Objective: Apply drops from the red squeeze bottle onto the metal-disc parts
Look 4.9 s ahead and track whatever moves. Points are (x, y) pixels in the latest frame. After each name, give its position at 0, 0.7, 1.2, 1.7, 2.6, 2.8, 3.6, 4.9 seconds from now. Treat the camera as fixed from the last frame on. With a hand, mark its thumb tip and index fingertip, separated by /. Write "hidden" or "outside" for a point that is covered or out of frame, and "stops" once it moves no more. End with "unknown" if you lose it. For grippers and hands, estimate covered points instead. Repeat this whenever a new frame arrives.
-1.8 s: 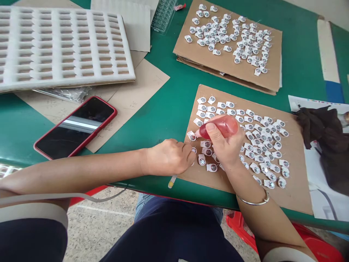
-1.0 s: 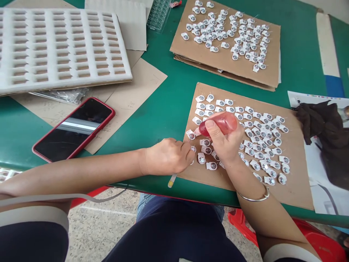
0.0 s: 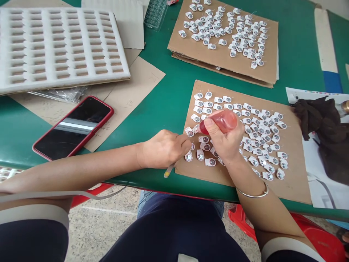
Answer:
red squeeze bottle: (220, 122) (219, 127) (221, 127) (219, 128) (218, 129) (217, 130) (215, 129) outside
metal tweezers with yellow end: (172, 166) (171, 156) (171, 146) (169, 144) (169, 136) (168, 136) (168, 133) (171, 118)
left hand: (181, 147)/(180, 152) (181, 143)/(179, 147) (179, 141)/(180, 145) (179, 140)/(182, 144) (178, 137)/(182, 140) (178, 137)/(182, 139) (179, 135)/(181, 139) (194, 124)/(190, 124)
right hand: (205, 120)/(208, 120) (201, 127)/(208, 124) (205, 126)/(211, 123) (203, 127)/(208, 125) (202, 129)/(207, 123) (201, 129)/(207, 123) (199, 129)/(205, 126) outside/(340, 91)

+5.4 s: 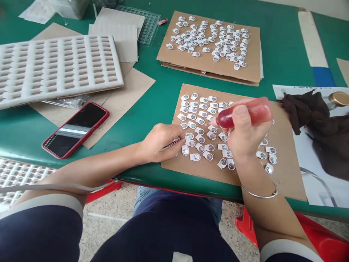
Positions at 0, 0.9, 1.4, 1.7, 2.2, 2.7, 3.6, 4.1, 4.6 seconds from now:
red squeeze bottle: (243, 115) (219, 119) (209, 123) (209, 124) (210, 123) (211, 121) (212, 121) (228, 144) (218, 147)
metal tweezers with yellow end: (170, 144) (175, 170) (177, 174) (177, 174) (177, 175) (177, 173) (176, 167) (173, 152) (173, 153)
left hand: (181, 141)/(182, 143) (182, 149)/(183, 153) (186, 150)/(185, 154) (185, 150)/(185, 154) (186, 151)/(185, 153) (185, 151)/(184, 154) (181, 149)/(181, 153) (181, 144)/(182, 147) (182, 145)/(181, 147)
right hand: (236, 107)/(232, 109) (206, 118)/(210, 116) (193, 124)/(200, 123) (193, 125)/(199, 123) (194, 123)/(200, 121) (195, 121)/(203, 119) (193, 125)/(202, 121) (217, 143)/(227, 132) (205, 146)/(215, 138)

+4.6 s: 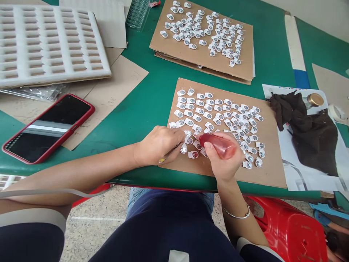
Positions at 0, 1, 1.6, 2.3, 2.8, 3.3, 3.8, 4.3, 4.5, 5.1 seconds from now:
metal tweezers with yellow end: (171, 152) (171, 152) (171, 151) (171, 149) (172, 149) (171, 146) (170, 143) (168, 136) stops
left hand: (181, 143)/(180, 146) (180, 143)/(180, 146) (181, 143)/(181, 146) (182, 142)/(182, 145) (182, 142)/(182, 145) (179, 142)/(182, 145) (179, 141)/(181, 144) (177, 137)/(181, 138) stops
right hand: (204, 144)/(214, 136) (203, 144)/(213, 135) (202, 145)/(212, 136) (202, 146)/(211, 139) (202, 146)/(211, 139) (201, 146)/(210, 140) (200, 147)/(209, 140) stops

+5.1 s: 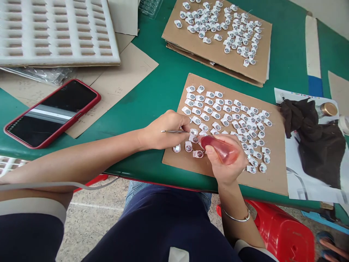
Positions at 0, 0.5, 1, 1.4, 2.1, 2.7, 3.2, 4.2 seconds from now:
red squeeze bottle: (220, 148) (237, 152) outside (326, 111) (313, 112) (312, 113) (299, 113) outside
metal tweezers with yellow end: (176, 132) (175, 132) (162, 103) (159, 93) (158, 87) (185, 62) (188, 68) (174, 69)
left hand: (184, 133)/(187, 136) (183, 135)/(187, 136) (184, 107)/(179, 106) (181, 98)/(173, 97) (177, 89)/(171, 88) (196, 69)/(194, 65) (195, 70)/(193, 69) (193, 65)/(173, 76)
right hand: (206, 146)/(216, 139) (225, 149)/(232, 141) outside/(341, 114) outside/(319, 100) outside/(299, 100) outside/(310, 110) (318, 117)/(298, 111) outside

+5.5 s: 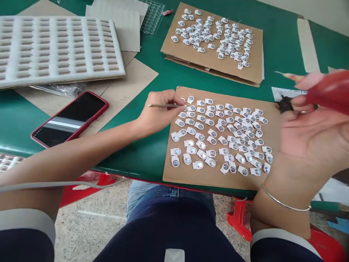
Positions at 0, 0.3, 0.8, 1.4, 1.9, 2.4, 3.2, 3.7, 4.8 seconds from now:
red squeeze bottle: (330, 90) (254, 100) (253, 115) (250, 118) (250, 117) (255, 114) (204, 118) (198, 121) (198, 121)
metal tweezers with yellow end: (165, 106) (159, 133) (165, 135) (167, 136) (167, 135) (169, 128) (173, 172) stops
left hand: (187, 108)/(183, 108) (178, 129)/(179, 127) (176, 136)/(177, 137) (176, 136)/(177, 137) (175, 137)/(179, 137) (178, 134)/(177, 137) (178, 148)/(179, 151) (180, 150)/(180, 149) (179, 151)/(180, 150)
right hand: outside/(341, 90) (270, 88)/(240, 97) (270, 104)/(242, 107) (262, 107)/(242, 108) (261, 109)/(243, 108) (269, 105)/(248, 108) (191, 115)/(198, 113) (184, 122)/(192, 117) (184, 120)/(191, 116)

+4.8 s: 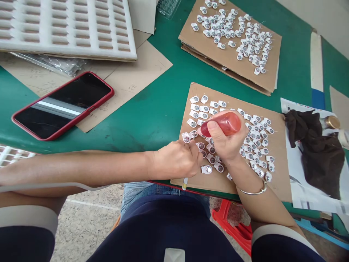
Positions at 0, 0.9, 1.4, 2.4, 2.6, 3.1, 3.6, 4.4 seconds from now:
red squeeze bottle: (222, 125) (223, 122) (225, 122) (239, 125) (235, 125) (231, 124) (230, 125) (230, 129)
metal tweezers with yellow end: (186, 179) (185, 179) (184, 178) (181, 172) (177, 163) (176, 163) (176, 160) (178, 146)
left hand: (194, 154)/(192, 153) (193, 152)/(192, 152) (191, 151)/(190, 154) (189, 148)/(188, 152) (187, 145)/(186, 148) (185, 147)/(183, 148) (185, 144)/(184, 147) (192, 141)/(190, 144)
right hand: (207, 122)/(214, 119) (209, 119)/(216, 116) (211, 120)/(218, 117) (224, 122)/(228, 118) (219, 122)/(226, 118) (216, 121)/(225, 118) (213, 124)/(223, 119) (213, 127)/(223, 121)

